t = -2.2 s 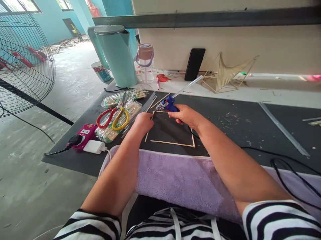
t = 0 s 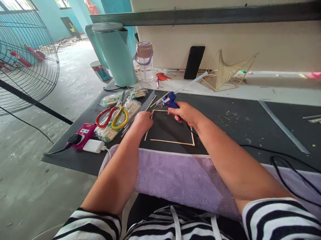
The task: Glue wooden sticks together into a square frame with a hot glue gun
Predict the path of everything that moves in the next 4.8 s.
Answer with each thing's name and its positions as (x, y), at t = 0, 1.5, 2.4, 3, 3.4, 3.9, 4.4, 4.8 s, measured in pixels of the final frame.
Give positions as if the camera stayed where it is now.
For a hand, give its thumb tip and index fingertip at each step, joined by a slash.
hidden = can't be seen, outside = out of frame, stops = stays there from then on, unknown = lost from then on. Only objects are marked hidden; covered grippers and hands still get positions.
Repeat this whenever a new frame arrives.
blue hot glue gun: (170, 100) (168, 102) (169, 101) (169, 101) (171, 98) (229, 106) (288, 169) (275, 169)
right hand: (167, 110)/(168, 109) (166, 112)/(167, 112) (166, 111)/(167, 110) (167, 111)/(168, 111) (169, 108)/(169, 108) (226, 114)/(218, 115) (294, 174)/(295, 188) (272, 165)/(278, 182)

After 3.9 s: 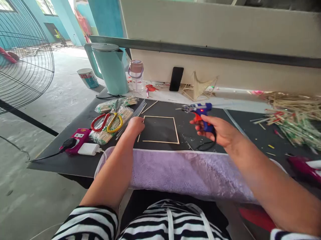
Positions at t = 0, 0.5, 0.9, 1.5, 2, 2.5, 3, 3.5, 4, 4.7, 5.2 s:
blue hot glue gun: (202, 112) (244, 157) (236, 158) stops
right hand: (199, 118)/(194, 118) (244, 158)/(244, 167) (230, 153)/(236, 164) (165, 114)/(163, 114) (164, 117)/(162, 117) stops

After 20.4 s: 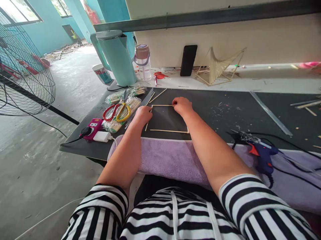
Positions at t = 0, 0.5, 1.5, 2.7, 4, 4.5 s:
right hand: (174, 106)/(172, 106) (175, 106)/(172, 106) (174, 106)/(172, 106) (175, 105)/(173, 104) (156, 106)/(153, 106) (178, 97)/(174, 93)

